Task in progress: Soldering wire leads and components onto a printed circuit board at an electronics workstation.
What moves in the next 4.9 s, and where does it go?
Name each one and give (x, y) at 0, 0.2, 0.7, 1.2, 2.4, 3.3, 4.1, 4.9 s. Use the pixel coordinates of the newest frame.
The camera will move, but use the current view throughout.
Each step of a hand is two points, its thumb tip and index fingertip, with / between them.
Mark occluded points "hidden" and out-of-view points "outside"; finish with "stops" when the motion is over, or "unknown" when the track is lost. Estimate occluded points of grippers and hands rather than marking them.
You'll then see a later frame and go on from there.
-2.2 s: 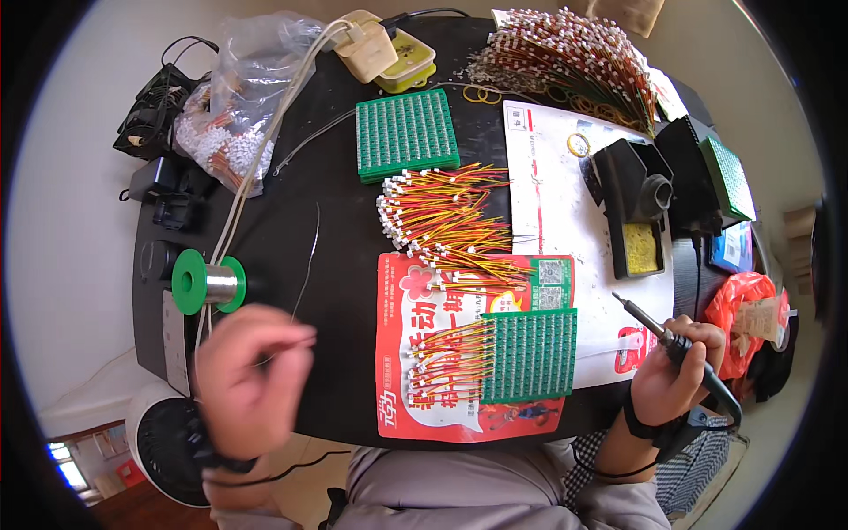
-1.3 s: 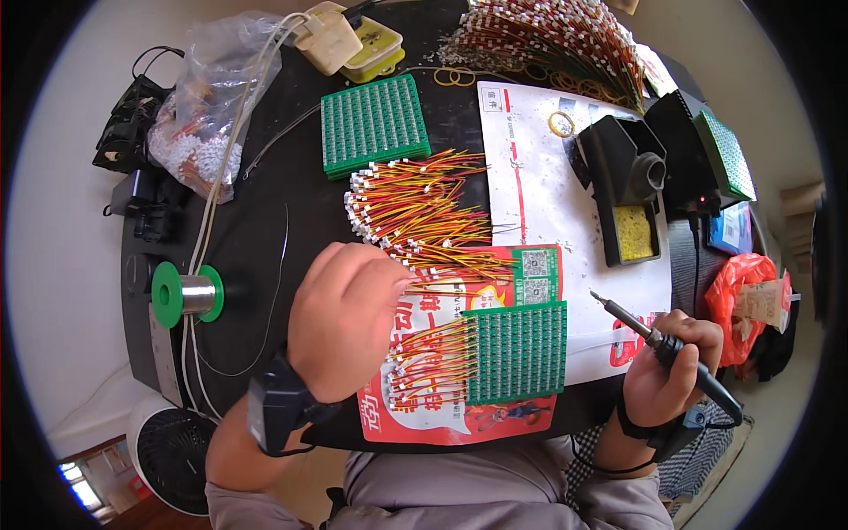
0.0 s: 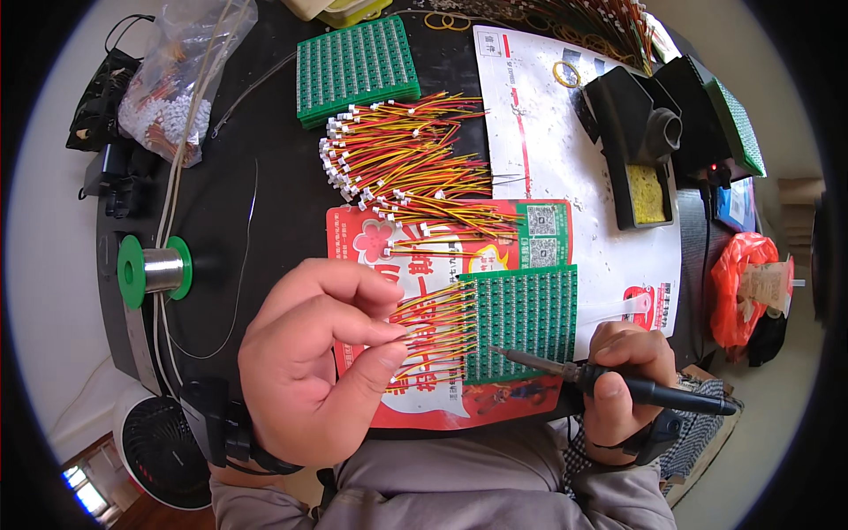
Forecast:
black soldering iron: (607, 383) (610, 386) (603, 393) (600, 395) (593, 397) stops
red and yellow wire lead with white connector: (417, 333) (433, 350) hidden hidden hidden hidden hidden hidden
left hand: (401, 342)/(387, 329) (410, 364)/(405, 349) (431, 375)/(449, 374) (442, 380)/(464, 366) (441, 375)/(459, 363) (444, 381)/(460, 373) stops
right hand: (594, 378)/(606, 353) (592, 383)/(604, 358) (577, 395)/(598, 367) (566, 400)/(590, 368) (558, 404)/(585, 377) stops

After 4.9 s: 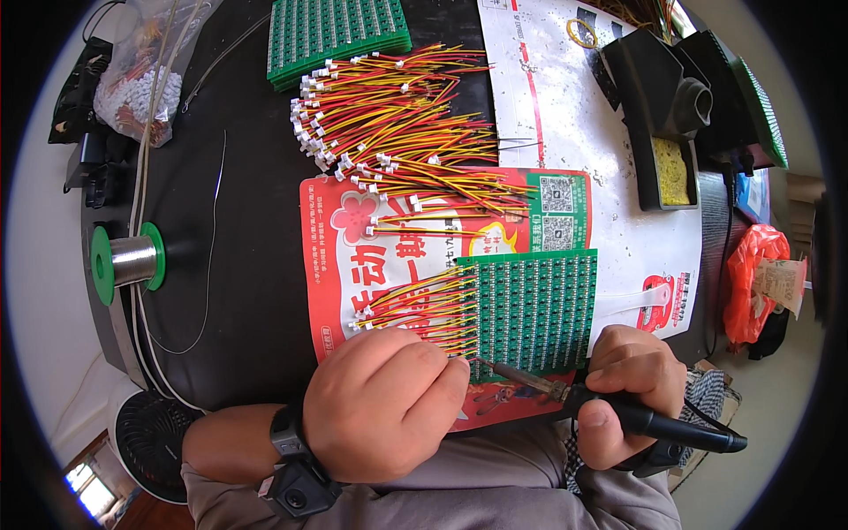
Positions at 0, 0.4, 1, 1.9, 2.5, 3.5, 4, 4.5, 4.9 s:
black soldering iron: (607, 405) (627, 398) (678, 357) (675, 361) (673, 361) (627, 397) (619, 403) (611, 405) (609, 407)
red and yellow wire lead with white connector: (420, 233) (420, 233) (409, 230) (399, 276) (411, 309) (452, 370) hidden hidden hidden
left hand: (433, 380)/(457, 367) (432, 380)/(459, 365) (365, 247)/(361, 231) (334, 258)/(350, 243) (380, 329)/(381, 301) (435, 390)/(457, 383) (436, 389)/(460, 379) (428, 388)/(458, 372) (429, 388)/(458, 370)
right hand: (562, 410)/(595, 381) (603, 414)/(630, 372) (705, 352)/(684, 326) (698, 357)/(680, 331) (694, 357)/(679, 332) (603, 401)/(622, 366) (580, 408)/(607, 377) (570, 404)/(601, 378) (564, 405)/(597, 381)

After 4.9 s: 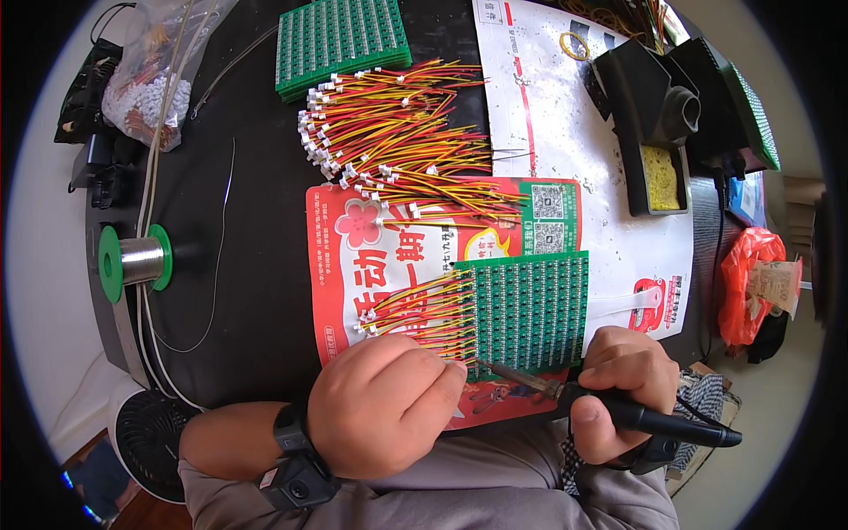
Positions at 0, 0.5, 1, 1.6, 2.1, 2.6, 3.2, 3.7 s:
black soldering iron: (602, 404) (606, 404) (601, 405) (612, 407) (602, 407) (601, 407) (620, 397) (635, 389)
left hand: (428, 388)/(455, 370) (432, 387)/(457, 371) (439, 384)/(457, 376) (441, 383)/(459, 377) (434, 387)/(458, 375) (435, 388)/(457, 374) (435, 389)/(457, 374) (382, 244)/(385, 227)
right hand: (557, 403)/(589, 379) (566, 405)/(596, 379) (557, 407)/(591, 381) (568, 410)/(598, 384) (559, 406)/(591, 383) (557, 407)/(590, 385) (600, 411)/(624, 370) (648, 389)/(643, 359)

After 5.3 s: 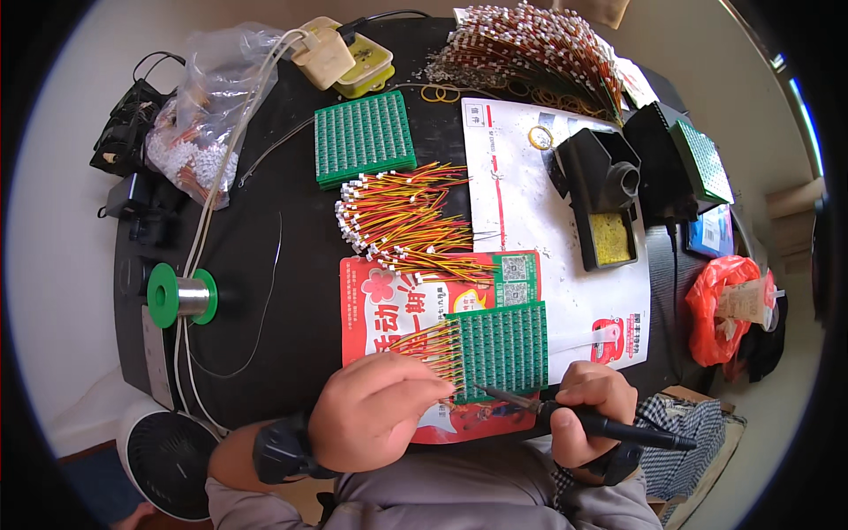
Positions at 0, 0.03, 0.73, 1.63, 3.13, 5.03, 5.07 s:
left hand: (427, 400)/(439, 388) (430, 401)/(444, 389) (440, 409)/(457, 395) (437, 412)/(452, 398) (441, 409)/(451, 396) (443, 418)/(454, 404) (442, 418)/(454, 404)

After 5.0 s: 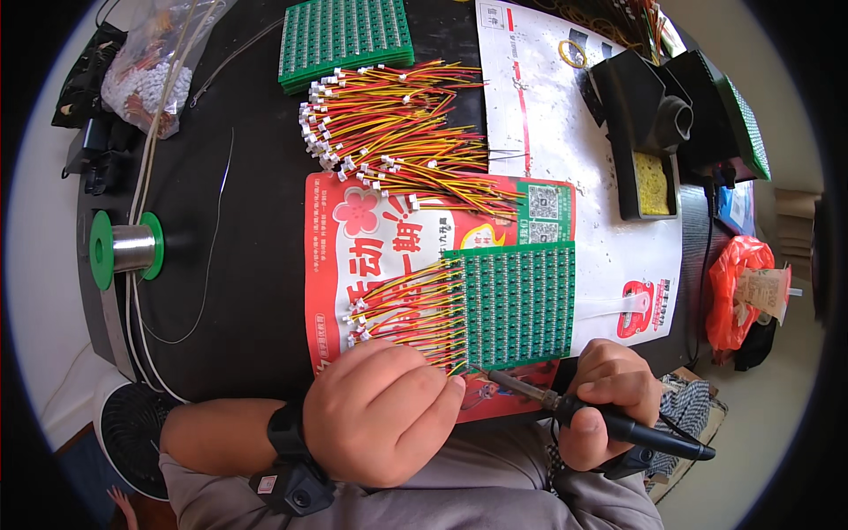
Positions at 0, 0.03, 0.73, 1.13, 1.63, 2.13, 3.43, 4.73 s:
black soldering iron: (591, 416) (591, 416) (585, 416) (580, 415) (584, 416) (580, 416) (578, 416) (702, 142)
left hand: (438, 398)/(454, 384) (436, 398)/(455, 384) (425, 390)/(447, 379) (423, 390)/(447, 374) (424, 389)/(445, 375) (420, 387)/(443, 375) (419, 390)/(441, 377) (419, 378)/(440, 371)
right hand: (559, 413)/(585, 390) (560, 413)/(585, 390) (551, 413)/(577, 390) (544, 413)/(569, 391) (552, 413)/(577, 391) (544, 415)/(569, 393) (541, 417)/(568, 392) (686, 145)/(689, 129)

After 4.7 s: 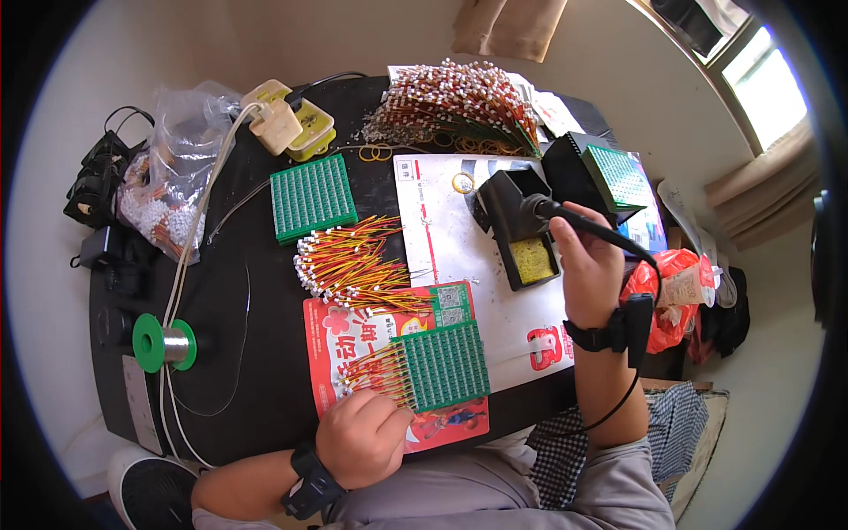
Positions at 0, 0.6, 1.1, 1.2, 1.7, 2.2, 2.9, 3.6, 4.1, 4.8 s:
left hand: (394, 423)/(406, 415) (395, 419)/(404, 415) (383, 410)/(386, 408) (370, 403)/(372, 401) (317, 337)/(310, 337) (318, 320)/(304, 331) (329, 325)/(315, 332) (331, 328)/(315, 334) (322, 330)/(308, 339) (460, 419)/(473, 381)
right hand: (553, 221)/(558, 206) (500, 285)/(513, 279) (512, 281)/(523, 294) (513, 282)/(525, 295) (500, 294)/(511, 301) (513, 291)/(519, 299) (513, 290)/(520, 299) (513, 293)/(521, 303) (512, 292)/(520, 307) (460, 304)/(483, 319)

